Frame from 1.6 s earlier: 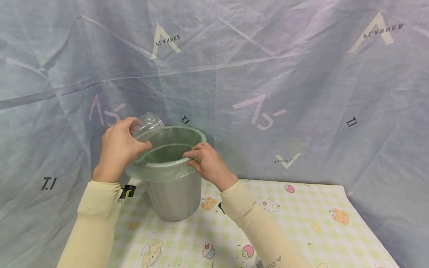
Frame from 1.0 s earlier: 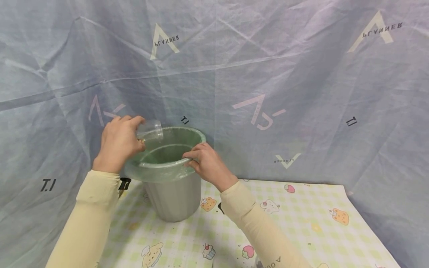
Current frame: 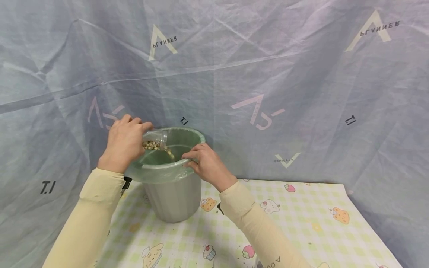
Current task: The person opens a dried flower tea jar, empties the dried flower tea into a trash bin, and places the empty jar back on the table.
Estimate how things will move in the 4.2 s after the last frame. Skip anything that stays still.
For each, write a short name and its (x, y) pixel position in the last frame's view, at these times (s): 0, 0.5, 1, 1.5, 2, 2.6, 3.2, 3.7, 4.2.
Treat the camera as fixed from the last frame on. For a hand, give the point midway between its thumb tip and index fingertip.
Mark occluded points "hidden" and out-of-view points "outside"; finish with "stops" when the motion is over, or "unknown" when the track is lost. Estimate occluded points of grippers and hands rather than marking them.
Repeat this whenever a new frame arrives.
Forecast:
tall narrow clear plastic jar: (153, 139) (154, 140) (156, 141) (159, 142) (161, 147) (161, 148) (161, 143) (163, 137) (170, 142)
left hand: (145, 137) (148, 138) (149, 138) (152, 137) (156, 142) (155, 142) (153, 139) (151, 138) (162, 146)

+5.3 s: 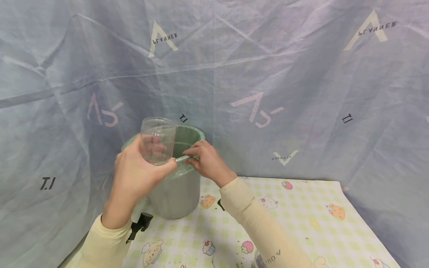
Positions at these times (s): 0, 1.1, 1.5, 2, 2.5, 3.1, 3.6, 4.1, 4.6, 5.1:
tall narrow clear plastic jar: (158, 141) (163, 172) (167, 184) (167, 187) (171, 194) (177, 202) (180, 210) (186, 220) (189, 229) (190, 232)
left hand: (167, 150) (172, 180) (177, 189) (177, 192) (180, 200) (186, 207) (189, 215) (194, 226) (198, 234) (199, 236)
right hand: (184, 159) (185, 160) (184, 160) (187, 161) (189, 161) (194, 163) (201, 165) (208, 169) (222, 176) (231, 183)

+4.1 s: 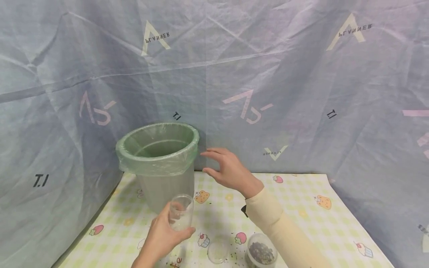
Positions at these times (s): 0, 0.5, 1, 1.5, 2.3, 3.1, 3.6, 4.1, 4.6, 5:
tall narrow clear plastic jar: (181, 213) (184, 222) (185, 225) (187, 228) (189, 232) (189, 235) (190, 237) stops
left hand: (189, 219) (193, 227) (194, 229) (196, 233) (198, 239) (197, 242) (194, 238) (192, 229) (200, 218) (221, 222)
right hand: (202, 163) (215, 170) (224, 176) (239, 183) (262, 193) (277, 200) (281, 205) (285, 211) (286, 216) (287, 219)

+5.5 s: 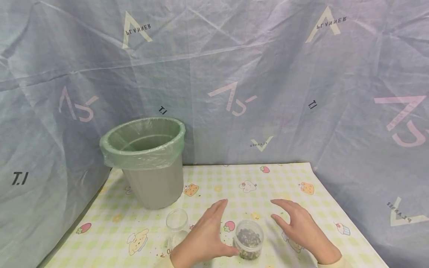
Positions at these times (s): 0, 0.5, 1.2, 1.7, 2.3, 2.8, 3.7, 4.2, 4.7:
short wide clear jar of dried flower tea: (249, 240) (249, 240) (250, 239) (250, 240) (250, 238) (249, 236) (242, 216) (240, 211) (240, 208)
wide translucent jar lid: (249, 234) (249, 234) (251, 234) (250, 234) (251, 233) (251, 230) (249, 212) (247, 206) (247, 203)
left hand: (234, 224) (245, 234) (249, 237) (250, 241) (251, 242) (251, 240) (245, 218) (244, 212) (243, 210)
right hand: (272, 209) (273, 210) (271, 211) (267, 211) (264, 207) (265, 202) (258, 199) (254, 198) (250, 196)

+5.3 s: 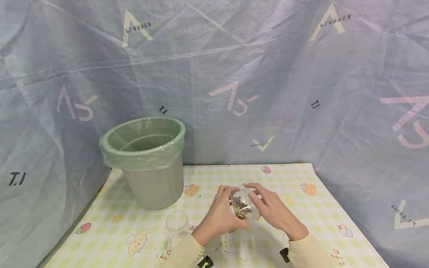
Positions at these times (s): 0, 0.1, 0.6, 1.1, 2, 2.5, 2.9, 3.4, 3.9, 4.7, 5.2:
wide translucent jar lid: (249, 201) (250, 200) (248, 195) (245, 191) (243, 191) (244, 192) (244, 194) (246, 196) stops
right hand: (247, 190) (246, 189) (244, 186) (239, 186) (237, 187) (237, 189) (237, 191) (239, 194) (241, 196) (243, 201) (246, 190)

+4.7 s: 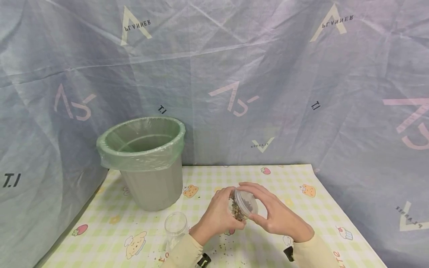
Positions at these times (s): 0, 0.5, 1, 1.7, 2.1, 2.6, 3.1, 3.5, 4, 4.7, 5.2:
short wide clear jar of dried flower tea: (239, 205) (239, 205) (240, 205) (240, 205) (239, 206) (240, 206) (239, 205) (237, 203) (236, 199) (229, 191) (226, 187)
wide translucent jar lid: (246, 202) (246, 200) (246, 200) (246, 200) (246, 202) (247, 203) (247, 202) (252, 199) (261, 202) (268, 215) (269, 232)
left hand: (243, 204) (243, 206) (242, 206) (243, 208) (243, 207) (242, 207) (241, 206) (239, 203) (237, 199) (231, 190) (228, 187)
right hand: (243, 203) (247, 192) (246, 200) (246, 200) (246, 201) (249, 204) (252, 203) (255, 200) (262, 202) (267, 213) (268, 231)

